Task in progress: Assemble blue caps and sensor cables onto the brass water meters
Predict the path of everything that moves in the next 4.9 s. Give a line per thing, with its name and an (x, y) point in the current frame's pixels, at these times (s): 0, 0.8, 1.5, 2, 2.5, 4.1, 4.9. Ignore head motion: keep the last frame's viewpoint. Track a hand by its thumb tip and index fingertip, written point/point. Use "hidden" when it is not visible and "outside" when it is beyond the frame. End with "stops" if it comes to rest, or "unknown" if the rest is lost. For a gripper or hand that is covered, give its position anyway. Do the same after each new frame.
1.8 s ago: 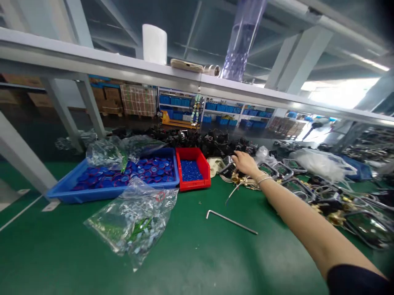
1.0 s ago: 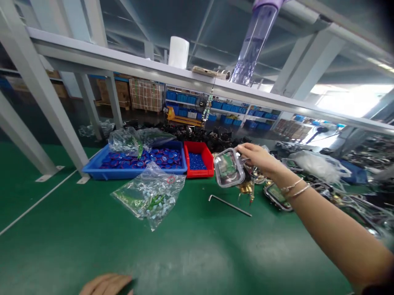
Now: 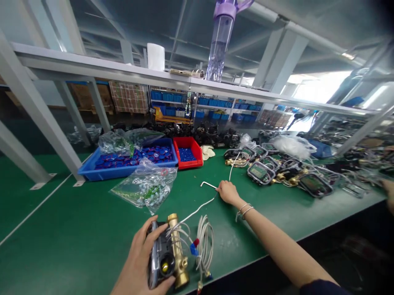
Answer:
long L-shaped hex key: (217, 188) hidden hidden (242, 216) (243, 216) (242, 221) (242, 221)
round blue cap: hidden hidden (163, 148) (164, 166) (167, 170) (159, 194) (164, 202)
left hand: (171, 270)/(166, 227) (169, 157)/(167, 153) (167, 150)/(163, 148) (169, 168)/(167, 168) (171, 172)/(167, 172) (164, 192)/(166, 196) (164, 193)/(172, 195)

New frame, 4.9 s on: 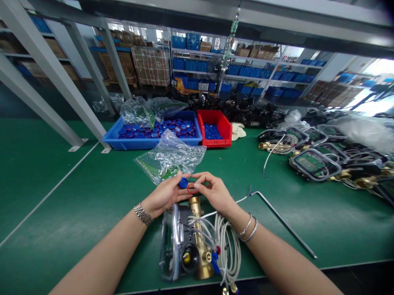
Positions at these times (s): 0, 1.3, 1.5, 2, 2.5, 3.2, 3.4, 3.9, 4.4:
round blue cap: (183, 183) (189, 185) (190, 186) (190, 186) (191, 187) (191, 187) (192, 186) (194, 184) (191, 179)
left hand: (184, 172)/(193, 175) (191, 186)/(197, 179) (193, 187)/(199, 178) (191, 181)/(198, 179) (193, 185)/(199, 179) (196, 193)/(201, 182) (195, 193)/(200, 179) (195, 190)/(198, 178) (195, 188)/(194, 174)
right hand: (193, 185)/(196, 188) (191, 183)/(193, 186) (191, 182)/(194, 185) (191, 182)/(194, 185) (191, 181)/(194, 185) (192, 181)/(196, 184) (193, 179)/(196, 183) (196, 177)/(198, 183) (193, 182)/(193, 178)

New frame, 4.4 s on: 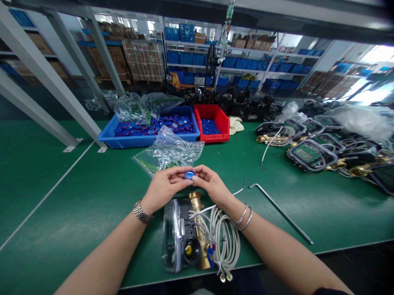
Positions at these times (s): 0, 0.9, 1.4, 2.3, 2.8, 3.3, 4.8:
long L-shaped hex key: (283, 212) (283, 212) (283, 212) (278, 210) (284, 211) (279, 243) (210, 260)
round blue cap: (190, 175) (191, 176) (193, 180) (183, 194) (193, 252) stops
left hand: (194, 183)/(193, 170) (193, 184)/(193, 168) (196, 190)/(196, 173) (190, 204)/(186, 184) (199, 262)/(198, 241) stops
right hand: (192, 178)/(192, 173) (195, 182)/(193, 174) (195, 180)/(192, 179) (275, 205)/(278, 208) (283, 210)/(276, 205) (277, 247)/(270, 225) (209, 250)/(198, 254)

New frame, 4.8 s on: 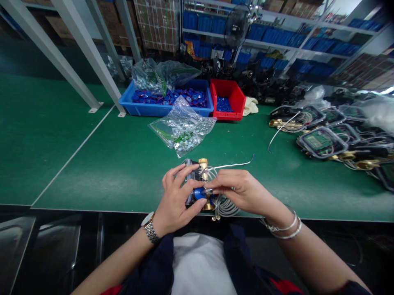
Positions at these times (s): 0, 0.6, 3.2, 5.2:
long L-shaped hex key: (215, 190) (222, 193) (132, 156) hidden
right hand: (214, 190)/(205, 190) (226, 196)/(220, 180) (124, 160)/(138, 158) (334, 129)/(334, 134)

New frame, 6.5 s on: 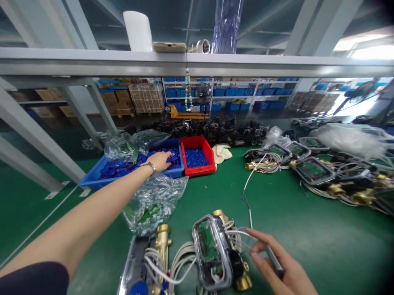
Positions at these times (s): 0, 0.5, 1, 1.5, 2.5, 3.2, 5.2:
long L-shaped hex key: (271, 256) (288, 245) (287, 294) (276, 282) (271, 259) (268, 265) (167, 247)
round blue cap: hidden (175, 154) (255, 272) (248, 265) (239, 267) (239, 267) hidden
left hand: (174, 163)/(172, 157) (180, 158)/(178, 153) (264, 287)/(263, 242) (253, 292)/(250, 252) (247, 273)/(246, 259) (246, 272)/(242, 258) unknown
right hand: (254, 254)/(244, 234) (271, 242)/(264, 231) (260, 275)/(254, 271) (254, 260)/(256, 269) (273, 261)/(257, 253) (272, 274)/(258, 252) (162, 251)/(159, 242)

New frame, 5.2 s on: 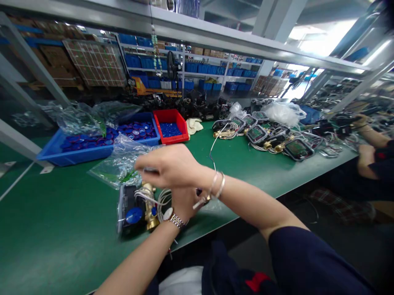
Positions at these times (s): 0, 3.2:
long L-shaped hex key: (151, 170) (166, 174)
right hand: (148, 171)/(144, 170) (179, 159)/(176, 155)

